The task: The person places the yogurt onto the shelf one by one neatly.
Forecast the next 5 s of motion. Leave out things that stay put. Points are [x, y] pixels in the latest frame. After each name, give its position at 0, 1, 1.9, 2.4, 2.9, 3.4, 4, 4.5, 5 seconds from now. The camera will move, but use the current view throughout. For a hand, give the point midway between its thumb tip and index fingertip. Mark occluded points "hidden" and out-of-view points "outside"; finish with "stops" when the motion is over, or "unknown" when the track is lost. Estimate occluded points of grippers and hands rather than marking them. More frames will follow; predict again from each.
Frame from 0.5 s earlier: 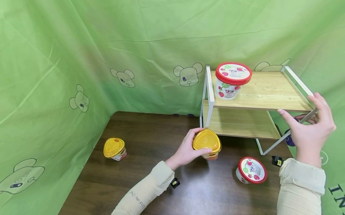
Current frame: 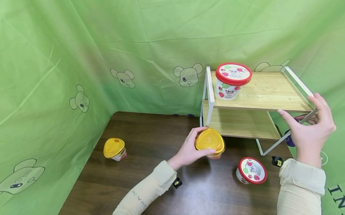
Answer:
yellow-lidded yogurt cup: [211, 143] [217, 140] [220, 137] [224, 135] [227, 132] [229, 128] [233, 124] [233, 122] [232, 120]
left hand: [215, 141] [222, 139] [226, 139] [231, 138] [233, 135] [234, 129] [238, 125] [238, 122] [237, 117]

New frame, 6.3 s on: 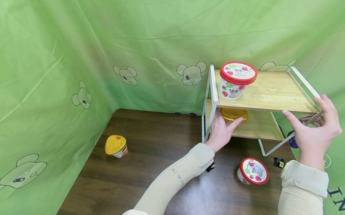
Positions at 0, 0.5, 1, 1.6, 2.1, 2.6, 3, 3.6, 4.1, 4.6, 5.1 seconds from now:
left hand: [237, 109] [239, 111] [238, 117] [237, 125] [233, 129] [225, 134] [217, 132] [204, 126] [186, 119] [172, 114] [159, 112]

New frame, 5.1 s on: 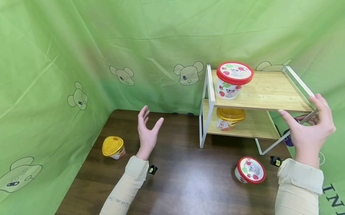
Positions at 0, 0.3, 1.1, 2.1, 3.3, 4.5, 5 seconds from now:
yellow-lidded yogurt cup: [114, 148] [114, 148] [114, 148] [114, 148] [118, 145] [119, 143] [122, 141]
left hand: [156, 112] [144, 111] [118, 113] [107, 128] [119, 139] [120, 140] [123, 138]

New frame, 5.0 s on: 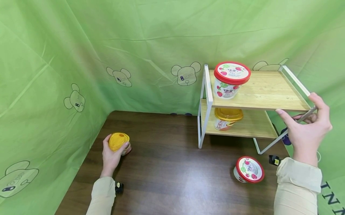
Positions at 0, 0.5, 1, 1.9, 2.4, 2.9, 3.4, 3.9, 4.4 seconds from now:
yellow-lidded yogurt cup: [120, 143] [125, 141] [130, 139] [138, 136] [144, 133] [147, 132] [151, 133] [155, 133] [160, 133]
left hand: [121, 140] [124, 137] [129, 136] [138, 133] [144, 129] [148, 129] [152, 129] [156, 130] [162, 130]

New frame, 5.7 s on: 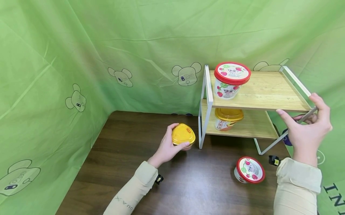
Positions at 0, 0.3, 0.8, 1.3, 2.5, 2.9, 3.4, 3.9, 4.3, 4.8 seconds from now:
yellow-lidded yogurt cup: [184, 136] [189, 138] [197, 142] [206, 147] [238, 146] [251, 139] [263, 133] [269, 127] [269, 123] [271, 120]
left hand: [187, 134] [192, 136] [201, 141] [211, 146] [243, 144] [256, 138] [268, 132] [273, 126] [273, 122] [275, 117]

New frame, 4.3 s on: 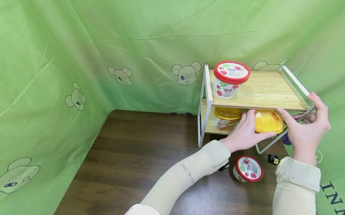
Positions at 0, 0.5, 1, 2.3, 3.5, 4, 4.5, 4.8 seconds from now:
left hand: [272, 121] [274, 116] [268, 112] [266, 118] [260, 130] [251, 133] [237, 125] [229, 119]

